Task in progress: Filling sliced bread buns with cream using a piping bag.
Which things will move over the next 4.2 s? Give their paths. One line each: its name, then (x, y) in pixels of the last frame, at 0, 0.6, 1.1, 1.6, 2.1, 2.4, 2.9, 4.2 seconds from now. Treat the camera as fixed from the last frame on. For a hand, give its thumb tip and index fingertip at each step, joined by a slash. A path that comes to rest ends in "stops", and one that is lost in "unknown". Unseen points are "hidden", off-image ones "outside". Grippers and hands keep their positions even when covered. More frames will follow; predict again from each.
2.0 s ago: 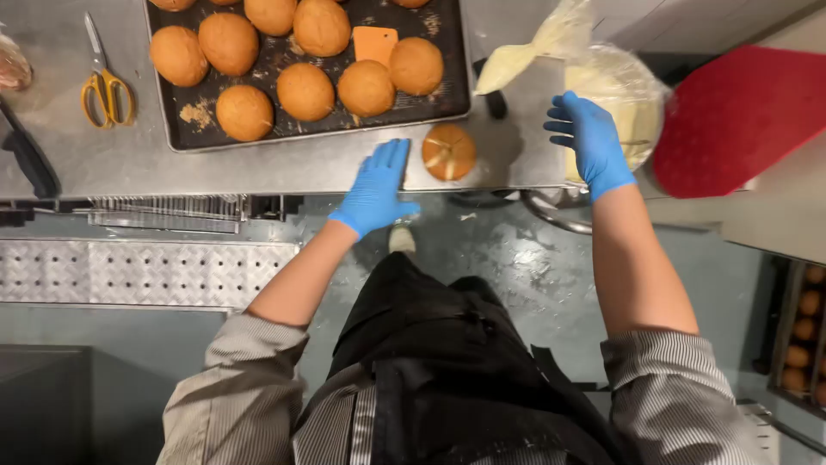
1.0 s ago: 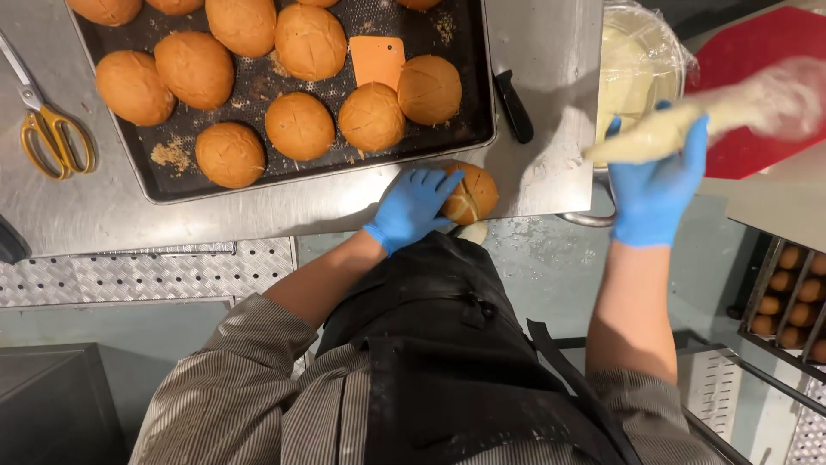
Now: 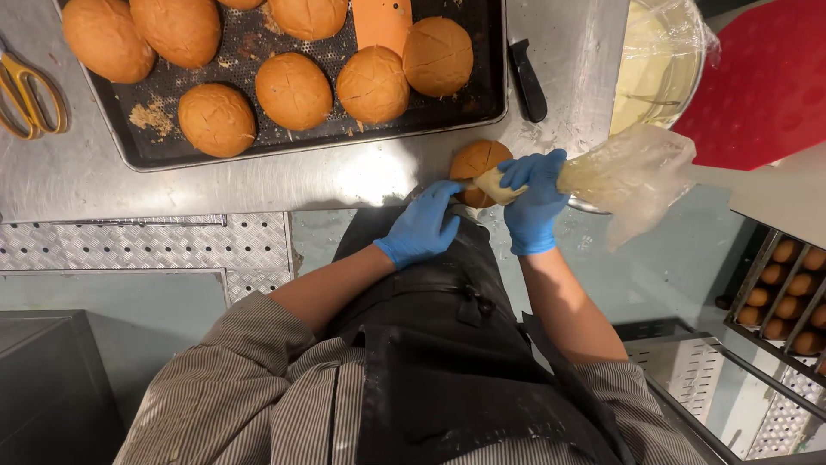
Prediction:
sliced bread bun: (480, 171) (481, 172) (488, 170) (487, 174) (505, 169) (471, 146) (145, 124) hidden
piping bag of cream: (581, 174) (585, 172) (588, 185) (585, 188) (728, 231) (737, 190) (695, 114) (567, 196)
left hand: (456, 220)/(460, 185) (441, 201)/(464, 178) (446, 184)/(473, 161) (452, 203)/(455, 174) (489, 174)/(481, 154) (434, 151)/(447, 124) (115, 144)/(118, 112) (194, 109)/(138, 104)
right hand: (551, 153)/(532, 170) (567, 145)/(539, 174) (565, 153)/(540, 183) (561, 158)/(531, 178) (754, 210)/(710, 210) (765, 163)/(717, 168) (726, 79)/(674, 94) (593, 171)/(559, 164)

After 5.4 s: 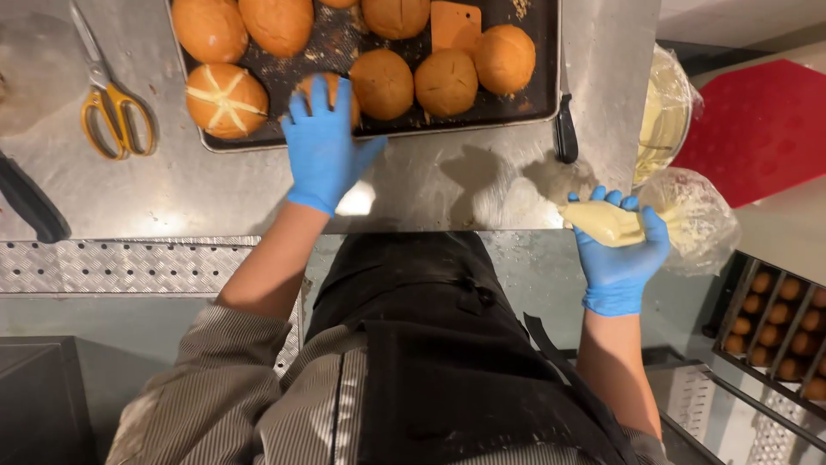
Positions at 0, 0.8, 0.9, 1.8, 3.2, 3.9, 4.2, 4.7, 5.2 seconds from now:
sliced bread bun: (324, 102) (442, 192) (441, 190) (439, 191) (441, 197) (442, 200) stops
piping bag of cream: (645, 223) (597, 194) (583, 188) (522, 179) (530, 170) (530, 163) (543, 157) (529, 156) (537, 161)
left hand: (374, 140)/(348, 81) (446, 234)/(438, 187) (442, 238)/(439, 201) (426, 249)/(432, 212) (412, 222)/(432, 197) (410, 218)/(430, 198) (426, 200)/(451, 186) (412, 216)/(429, 185) (411, 212)/(439, 185)
right hand: (647, 211)/(633, 203) (582, 176)/(567, 184) (564, 173)/(549, 184) (456, 183)/(454, 201) (471, 170)/(465, 189) (473, 157)/(472, 162) (481, 163)/(481, 173) (470, 158)/(472, 170) (475, 166)/(475, 177)

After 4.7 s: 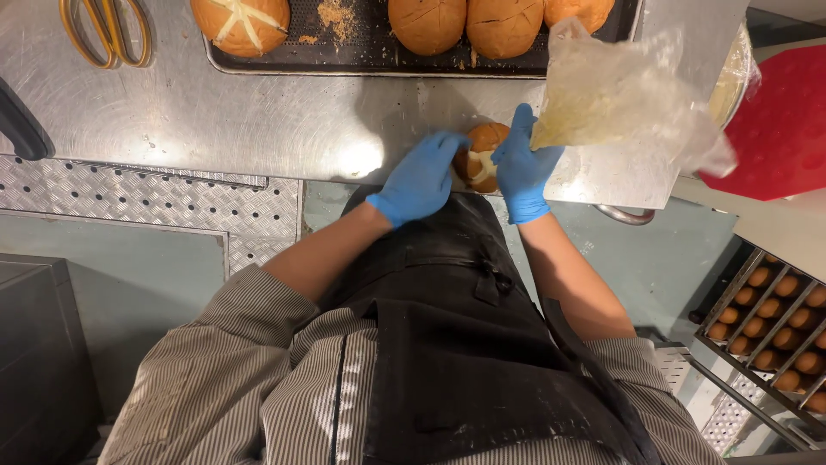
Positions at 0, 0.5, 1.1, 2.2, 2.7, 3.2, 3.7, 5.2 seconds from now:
sliced bread bun: (484, 158) (483, 162) (492, 160) (331, 2) (302, 56) (302, 56) hidden hidden
piping bag of cream: (594, 116) (601, 123) (716, 147) outside (653, 103) hidden hidden hidden
left hand: (445, 172)/(470, 139) (445, 167)/(480, 140) (472, 193)/(469, 161) (310, 29)/outside (285, 181)/(296, 160) (66, 344)/(80, 319) outside outside
right hand: (524, 111)/(522, 126) (525, 121)/(522, 135) (685, 123)/(649, 162) (803, 135)/(763, 168) (631, 112)/(624, 118) unknown

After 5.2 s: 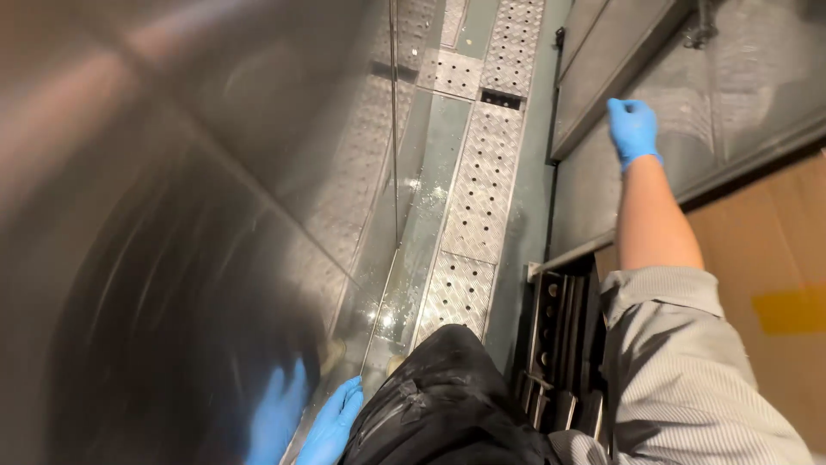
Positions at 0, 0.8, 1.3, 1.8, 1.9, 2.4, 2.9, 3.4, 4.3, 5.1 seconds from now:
stainless steel door with latch: (697, 136) (697, 136) (697, 136) (697, 136) (633, 110) (638, 111) (638, 123) (637, 121) (647, 124) hidden

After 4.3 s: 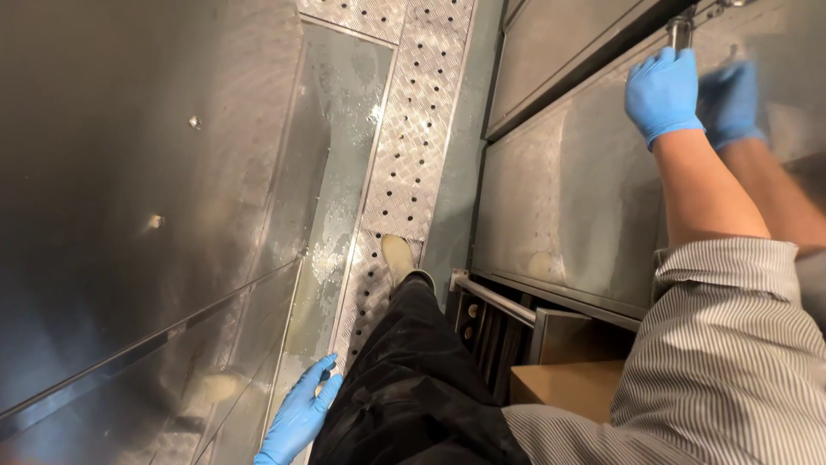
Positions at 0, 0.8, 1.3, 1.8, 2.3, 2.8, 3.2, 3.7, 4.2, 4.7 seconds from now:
stainless steel door with latch: (587, 187) hidden hidden hidden outside hidden hidden hidden hidden hidden
left hand: (337, 376)/(331, 354) (314, 425)/(307, 400) outside outside outside outside outside outside outside outside

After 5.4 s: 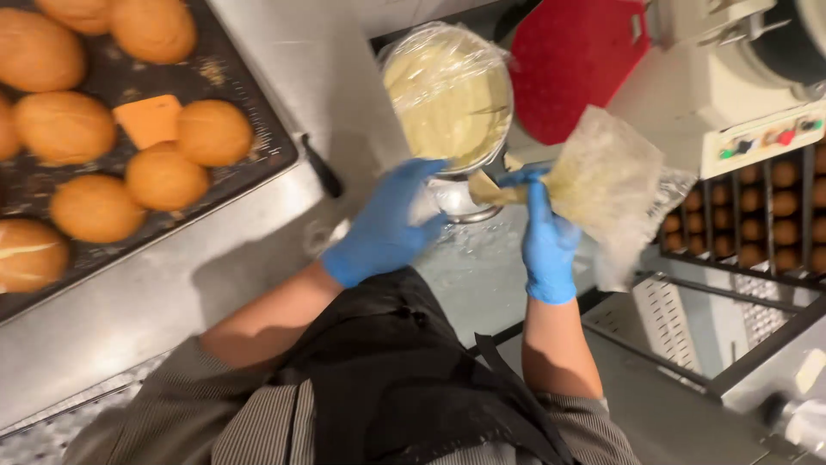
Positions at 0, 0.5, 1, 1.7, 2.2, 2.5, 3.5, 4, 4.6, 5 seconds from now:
piping bag of cream: (581, 191) (672, 164) (613, 156) (549, 100) (686, 99) (674, 139) (694, 137) (625, 117) (436, 158) (419, 154)
small black-handled knife: (310, 150) (321, 94) (312, 104) (312, 104) (312, 104) (312, 104) (312, 104) (312, 104) hidden hidden
cream-covered scraper: (483, 112) (483, 112) (483, 112) (483, 112) (483, 112) (483, 112) (483, 112) (483, 112) (471, 112) (465, 112)
left hand: (436, 217)/(433, 162) (399, 128)/(390, 114) (521, 159)/(520, 156) (399, 111)/(440, 100) (552, 202)/(577, 139) (630, 141)/(637, 96) (610, 181)/(599, 148) (563, 146)/(557, 116) (415, 177)/(409, 163) (399, 176)/(392, 164)
right hand: (531, 190)/(531, 176) (584, 180)/(578, 176) (574, 183)/(560, 159) (583, 139)/(551, 117) (655, 137)/(618, 126) (649, 156)/(612, 151) (616, 236)/(617, 220) (566, 189)/(561, 184) (478, 116)/(481, 108) (475, 106)/(477, 106)

